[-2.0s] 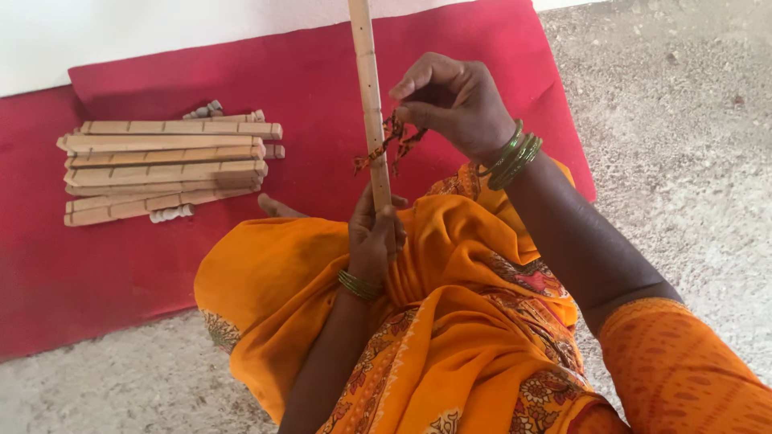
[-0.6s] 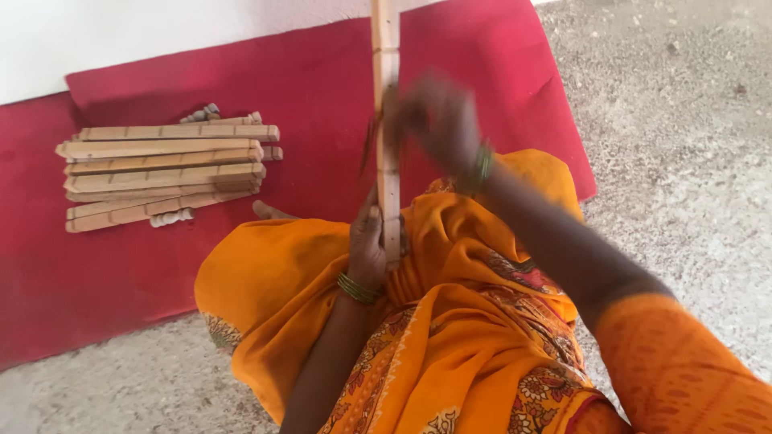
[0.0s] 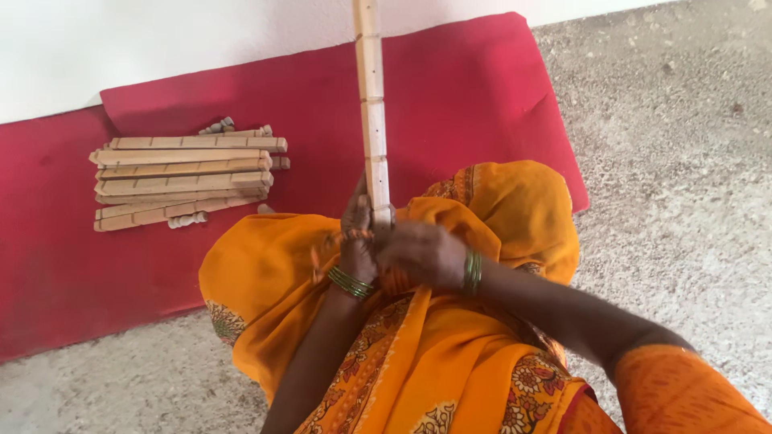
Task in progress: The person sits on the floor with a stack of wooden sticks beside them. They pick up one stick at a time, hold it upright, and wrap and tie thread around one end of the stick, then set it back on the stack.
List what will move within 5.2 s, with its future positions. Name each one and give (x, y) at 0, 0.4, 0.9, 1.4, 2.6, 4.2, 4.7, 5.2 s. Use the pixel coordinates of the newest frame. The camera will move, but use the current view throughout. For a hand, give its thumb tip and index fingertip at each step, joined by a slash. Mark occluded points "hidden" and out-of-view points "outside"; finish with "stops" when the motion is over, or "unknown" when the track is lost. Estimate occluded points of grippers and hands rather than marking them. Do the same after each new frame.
notched wooden stick: (374, 115) (377, 117) (353, 98) (376, 112) (378, 127) (380, 127) (368, 119) (351, 123)
orange and dark twisted thread: (344, 244) outside (415, 90) (382, 185) (372, 36) (391, 62) (369, 155) (357, 201)
left hand: (366, 196)/(378, 175) (379, 210)/(384, 185) (357, 168)/(360, 145) (369, 182)/(382, 157) (368, 191)/(378, 170) (366, 195)/(375, 169) (356, 190)/(368, 167) (350, 190)/(361, 167)
right hand: (381, 249)/(382, 255) outside (422, 63)/(426, 56) (381, 180)/(383, 178) (384, 34)/(383, 30) (376, 18)/(373, 29) (370, 160)/(368, 167) (361, 211)/(362, 220)

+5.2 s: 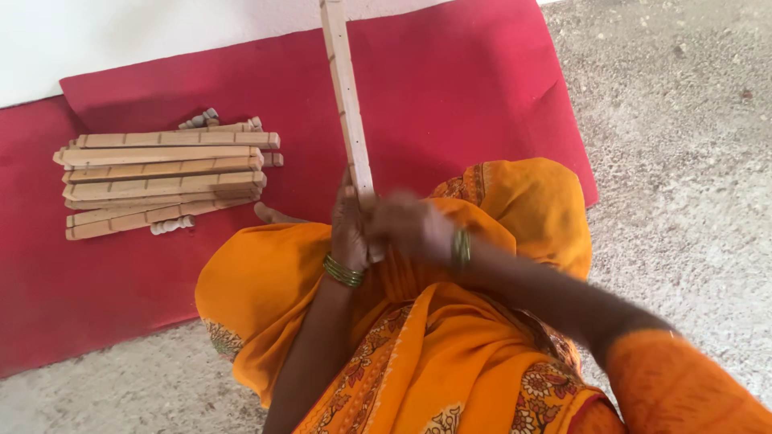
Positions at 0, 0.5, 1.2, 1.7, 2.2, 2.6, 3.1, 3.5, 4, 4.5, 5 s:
notched wooden stick: (350, 116) (363, 114) (392, 122) (379, 121) (409, 129) (373, 116) (386, 118) (398, 121) (372, 118) (386, 118) (399, 129)
orange and dark twisted thread: (362, 205) (392, 224) (392, 195) (387, 189) (428, 35) (387, 229) (432, 51) (400, 106) (368, 185) (374, 136) (402, 54)
left hand: (351, 190)/(361, 163) (382, 192)/(375, 167) (378, 194)/(395, 172) (373, 193)/(389, 170) (386, 202)/(399, 176) (368, 185)/(383, 162) (403, 201)/(394, 172) (392, 194)/(388, 169) (368, 190)/(386, 176) (374, 197)/(386, 185) (379, 202)/(389, 174)
right hand: (366, 215)/(367, 226) (404, 221)/(406, 220) (398, 206)/(399, 205) (401, 187)/(404, 193) (427, 33)/(427, 41) (393, 219)/(396, 225) (444, 36)/(444, 40) (418, 97)/(419, 96) (394, 206)/(390, 209) (394, 147)/(399, 154) (416, 31)/(417, 46)

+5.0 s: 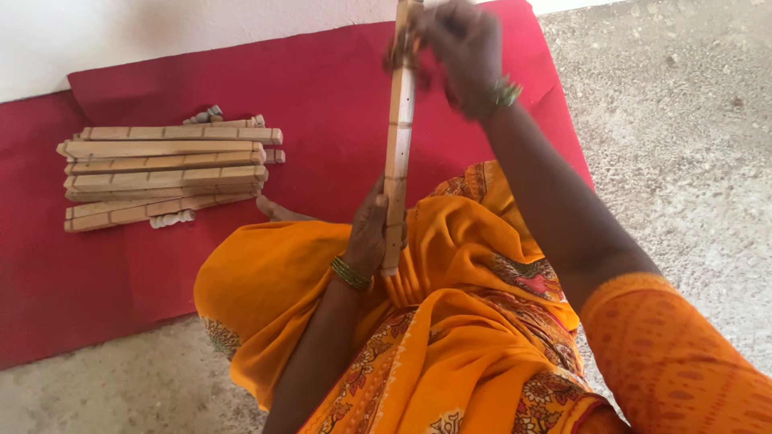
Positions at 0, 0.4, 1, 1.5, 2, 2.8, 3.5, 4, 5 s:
notched wooden stick: (401, 125) (373, 117) (354, 117) (401, 118) (353, 136) (371, 124) (375, 118) (369, 125) (382, 120)
orange and dark twisted thread: (404, 51) (368, 203) (371, 175) (362, 187) (367, 209) (365, 197) (399, 66) (385, 183) (385, 172)
left hand: (380, 197)/(390, 171) (370, 191)/(383, 189) (371, 187)/(359, 161) (399, 201)/(389, 176) (361, 185)/(370, 170) (364, 186)/(383, 172) (390, 197)/(376, 163) (359, 187)/(371, 168) (370, 193)/(377, 166)
right hand: (419, 28)/(419, 43) (400, 221)/(401, 218) (418, 158)/(418, 153) (366, 205)/(365, 192) (381, 232)/(379, 228) (387, 213)/(378, 220) (422, 63)/(426, 64) (387, 164)/(388, 159) (394, 169)/(391, 174)

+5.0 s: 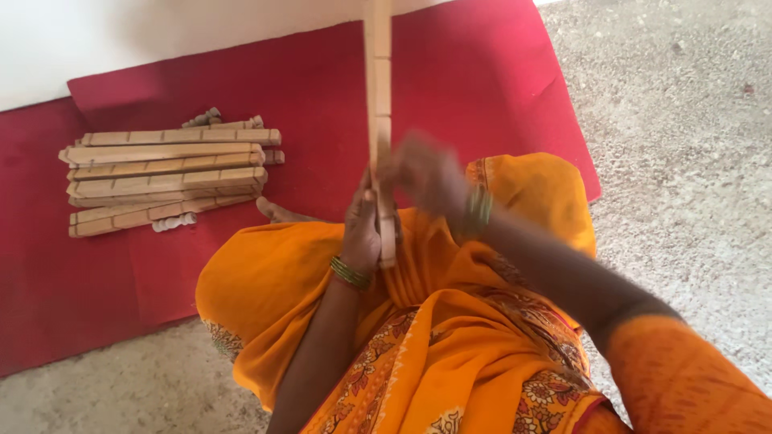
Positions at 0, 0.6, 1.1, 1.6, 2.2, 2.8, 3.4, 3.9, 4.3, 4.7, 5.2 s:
notched wooden stick: (380, 118) (394, 122) (395, 124) (381, 120) (367, 122) (342, 200) (312, 146) (297, 153) (299, 156) (294, 156) (276, 150)
orange and dark twisted thread: (384, 171) (402, 67) (386, 104) (368, 203) (413, 104) (396, 159) (325, 105) (291, 122) (337, 187) (328, 152) (356, 159)
left hand: (369, 192)/(376, 165) (375, 195)/(381, 166) (375, 189)/(383, 163) (369, 182)/(375, 158) (381, 193)/(381, 169) (374, 178)/(364, 163) (327, 135)/(307, 116) (237, 163)/(272, 127) (217, 156)/(220, 132) (220, 155)/(224, 132) (158, 184)/(194, 165)
right hand: (392, 167)/(389, 173) (404, 74)/(401, 78) (398, 89)/(397, 101) (395, 209)/(386, 219) (453, 98)/(452, 99) (409, 142)/(397, 143) (358, 92)/(348, 74) (318, 178)/(310, 150) (334, 193)/(346, 138) (345, 197)/(341, 142) (367, 192)/(377, 141)

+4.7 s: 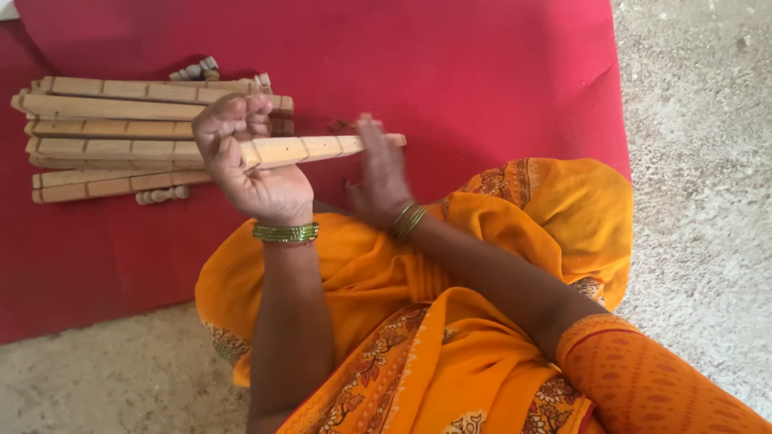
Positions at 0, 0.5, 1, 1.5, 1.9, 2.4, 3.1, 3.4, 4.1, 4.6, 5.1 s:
notched wooden stick: (320, 148) (296, 136) (291, 149) (311, 164) (315, 153) (321, 149) (320, 151) (323, 156) (340, 159) (322, 156) (318, 153)
orange and dark twisted thread: (345, 127) (372, 132) (400, 116) (372, 130) (313, 145) (346, 118) (371, 114) (357, 114) (361, 120) (394, 130) (373, 133)
left hand: (229, 141)/(234, 112) (149, 173)/(195, 150) (132, 171)/(195, 151) (206, 151)/(253, 144) (247, 148)/(269, 116) (237, 142)/(256, 103) (234, 145)/(255, 108) (262, 153)/(291, 127) (290, 170)/(336, 149) (250, 152)/(283, 125) (252, 145)/(285, 119)
right hand: (360, 180)/(362, 117) (380, 171)/(397, 114) (395, 151)/(393, 150) (402, 135)/(387, 130) (327, 154)/(314, 131) (335, 180)/(361, 112) (405, 137)/(391, 111) (365, 119)/(383, 83) (363, 126)/(357, 121) (395, 129)/(390, 117) (377, 140)/(371, 131)

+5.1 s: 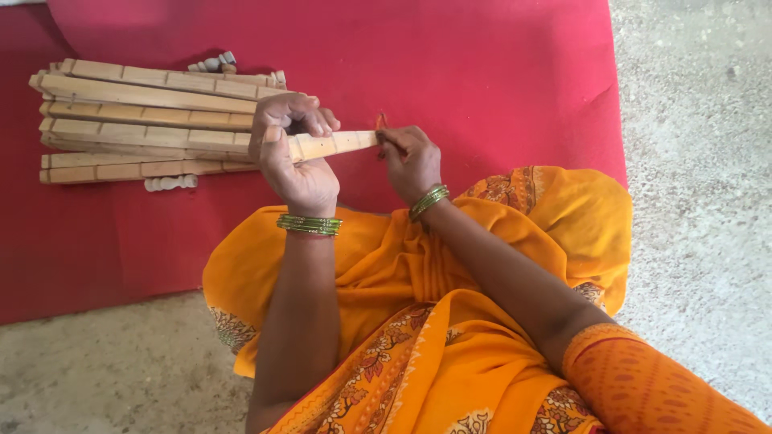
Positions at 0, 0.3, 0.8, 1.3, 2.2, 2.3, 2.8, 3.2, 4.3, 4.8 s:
notched wooden stick: (335, 143) (347, 147) (335, 136) (339, 141) (387, 157) (391, 154) (384, 131) (398, 120) (369, 99) (395, 108)
orange and dark twisted thread: (382, 135) (317, 121) (384, 140) (320, 151) (397, 142) (403, 141) (435, 138) (438, 132) (396, 133) (395, 112)
left hand: (274, 131)/(306, 109) (283, 137)/(307, 97) (263, 130)/(281, 83) (268, 134)/(288, 88) (368, 140)/(397, 112) (375, 133)/(399, 104) (364, 80)/(348, 74) (376, 79)/(384, 75) (324, 69)/(339, 71) (372, 79)/(396, 56)
right hand: (386, 142)/(380, 133) (330, 141)/(325, 132) (388, 142)/(383, 139) (337, 156)/(331, 145) (371, 186)/(364, 178) (382, 186)/(378, 182) (433, 124)/(439, 119) (445, 129)/(450, 126) (402, 134)/(399, 132) (414, 118)/(417, 113)

